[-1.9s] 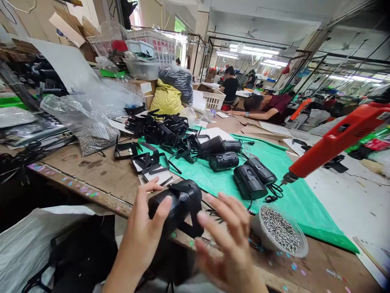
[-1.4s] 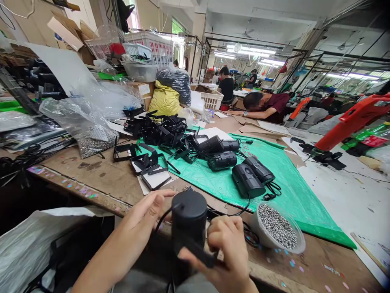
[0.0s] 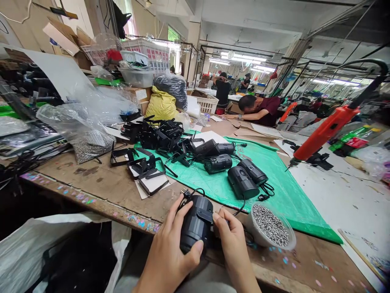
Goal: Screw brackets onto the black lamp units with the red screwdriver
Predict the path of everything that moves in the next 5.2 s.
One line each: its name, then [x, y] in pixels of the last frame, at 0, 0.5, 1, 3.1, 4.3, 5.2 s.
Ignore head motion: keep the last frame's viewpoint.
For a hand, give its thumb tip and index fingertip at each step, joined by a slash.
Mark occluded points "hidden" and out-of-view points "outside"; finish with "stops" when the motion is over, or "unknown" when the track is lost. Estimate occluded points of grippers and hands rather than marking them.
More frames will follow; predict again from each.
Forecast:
black lamp unit: [196, 224] [196, 224] [198, 215] hidden [200, 213] [201, 213]
black metal bracket: [208, 216] [207, 217] [215, 211] hidden [215, 211] [216, 211]
red electric screwdriver: [323, 135] [323, 135] [323, 135] [270, 143] [279, 151] [268, 151]
left hand: [196, 237]/[191, 204] [197, 240]/[192, 205] [198, 226]/[192, 202] unknown
right hand: [212, 211]/[221, 229] [213, 213]/[216, 229] [257, 213]/[258, 213] [238, 144]/[238, 142] [241, 162]/[238, 155] [234, 157]/[235, 145]

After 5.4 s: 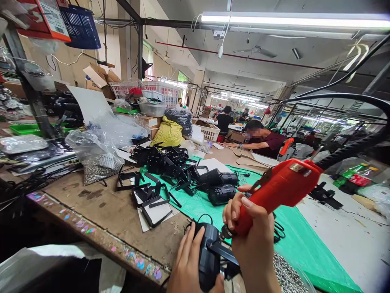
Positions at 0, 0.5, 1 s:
right hand: [244, 197]/[243, 181] [242, 199]/[240, 193] [233, 198]/[235, 194]

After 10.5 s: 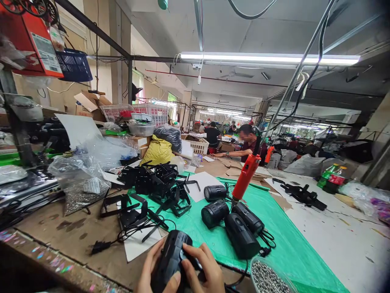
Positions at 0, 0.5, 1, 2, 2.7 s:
black lamp unit: [171, 260] [176, 262] [176, 267] [170, 261] [168, 263]
black metal bracket: [189, 259] [189, 261] [187, 263] [183, 253] [180, 253]

